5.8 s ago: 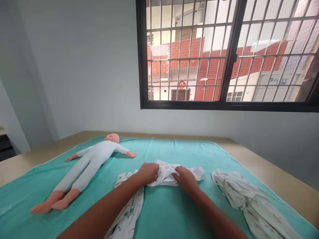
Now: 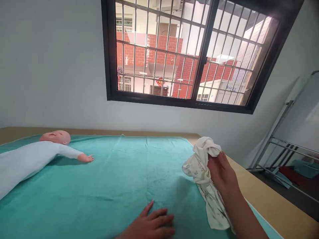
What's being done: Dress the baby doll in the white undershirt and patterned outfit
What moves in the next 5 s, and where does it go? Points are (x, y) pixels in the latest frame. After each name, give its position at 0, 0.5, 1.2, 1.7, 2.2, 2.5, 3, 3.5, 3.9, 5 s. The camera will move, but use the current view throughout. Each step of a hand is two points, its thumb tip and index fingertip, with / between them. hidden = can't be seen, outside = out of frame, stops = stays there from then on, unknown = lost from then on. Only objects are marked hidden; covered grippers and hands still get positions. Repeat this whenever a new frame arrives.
white patterned baby shirt: (205, 176) (155, 201) (141, 184) (128, 214) (122, 213) (127, 209) (143, 220) (138, 197) (133, 202) (114, 220)
left hand: outside/(174, 233) (141, 179)/(144, 181) (110, 157)/(112, 158) (123, 170)/(125, 166) (110, 159)/(111, 156) (128, 173)/(131, 162) (137, 200)/(143, 190) (124, 169)/(124, 171) (123, 170)/(125, 173) (56, 158)/(50, 172)
right hand: (222, 153)/(215, 153) (165, 190)/(161, 181) (166, 189)/(163, 191) (150, 209)/(148, 212) (148, 227)/(149, 229) (142, 210)/(141, 212) (167, 184)/(157, 180) (209, 157)/(211, 157) (163, 190)/(159, 185) (183, 203)/(175, 195)

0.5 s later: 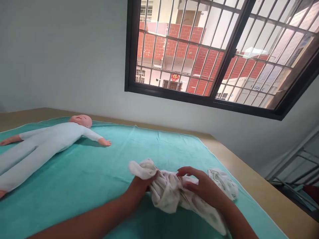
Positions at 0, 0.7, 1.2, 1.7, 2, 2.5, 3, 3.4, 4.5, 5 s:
white patterned baby shirt: (169, 190) (154, 173) (142, 196) (138, 196) (142, 193) (155, 206) (151, 185) (147, 188) (140, 214) outside
left hand: (157, 168)/(159, 171) (127, 143)/(128, 145) (139, 157)/(141, 153) (128, 145)/(127, 143) (145, 161)/(147, 151) (151, 186)/(156, 178) (139, 157)/(139, 158) (141, 157)/(142, 160) (93, 136)/(88, 147) outside/(63, 221)
right hand: (180, 182)/(176, 173) (182, 181)/(177, 183) (164, 197)/(162, 199) (168, 212)/(168, 214) (157, 195)/(156, 197) (181, 177)/(171, 171) (230, 158)/(231, 158) (179, 182)/(173, 177) (208, 198)/(197, 189) (205, 198)/(194, 192)

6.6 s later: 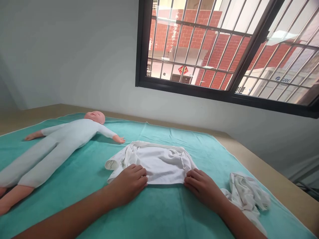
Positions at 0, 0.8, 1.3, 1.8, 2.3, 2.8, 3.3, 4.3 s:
left hand: (146, 182)/(145, 185) (147, 192)/(136, 195) (145, 185)/(132, 189) (148, 183)/(153, 169) (147, 198)/(152, 175) (147, 193)/(152, 177) (147, 183)/(150, 174) (140, 176)/(144, 168)
right hand: (188, 183)/(186, 185) (187, 191)/(190, 199) (188, 197)/(193, 206) (155, 164)/(157, 155) (155, 161)/(157, 152) (164, 158)/(163, 152) (164, 154)/(163, 152) (158, 159)/(158, 153)

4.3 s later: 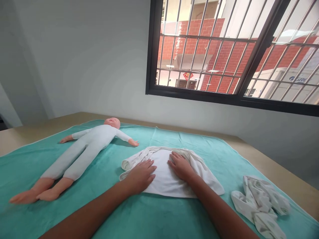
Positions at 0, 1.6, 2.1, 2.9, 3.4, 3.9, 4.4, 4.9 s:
baby doll with white body: (99, 139) (101, 132) (120, 133) (177, 167) (171, 170) (168, 167) (174, 168) (178, 169)
white patterned baby shirt: (168, 172) (168, 172) (168, 172) (168, 172) (146, 174) (144, 171) (147, 171) (148, 173)
left hand: (155, 176)/(158, 169) (82, 135)/(85, 135) (105, 138)/(105, 132) (168, 186)/(163, 172) (148, 159)/(147, 162) (147, 160)/(146, 158) (144, 151)/(143, 153) (143, 149)/(143, 151)

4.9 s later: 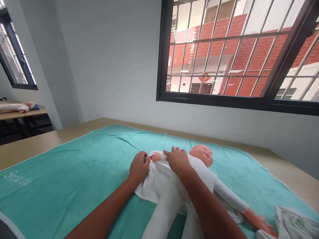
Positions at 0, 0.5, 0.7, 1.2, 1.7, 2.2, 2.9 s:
baby doll with white body: (184, 183) (188, 180) (189, 179) (187, 178) (176, 182) (173, 180) (173, 183)
white patterned baby shirt: (156, 181) (159, 178) (158, 178) (157, 174) (155, 167) (164, 163) (161, 183)
left hand: (149, 156)/(148, 158) (154, 159)/(153, 160) (153, 160)/(152, 162) (160, 154)/(161, 157) (179, 153)/(179, 156) (164, 170)/(156, 169) (182, 180)/(191, 181)

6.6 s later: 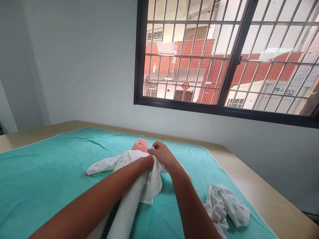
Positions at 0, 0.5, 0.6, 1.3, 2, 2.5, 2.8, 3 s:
white patterned baby shirt: (142, 169) (137, 174) (135, 175) (133, 179) (131, 169) stops
white patterned baby pants: (225, 207) (225, 207) (225, 207) (225, 207) (225, 207) (223, 208) (210, 200) (179, 169)
right hand: (149, 150)/(154, 150) (127, 172)/(124, 158) (124, 177)/(120, 165) (126, 167)/(123, 168) (136, 182)/(135, 185) (210, 212)/(214, 220) (201, 158)/(199, 164) (180, 110)/(174, 113)

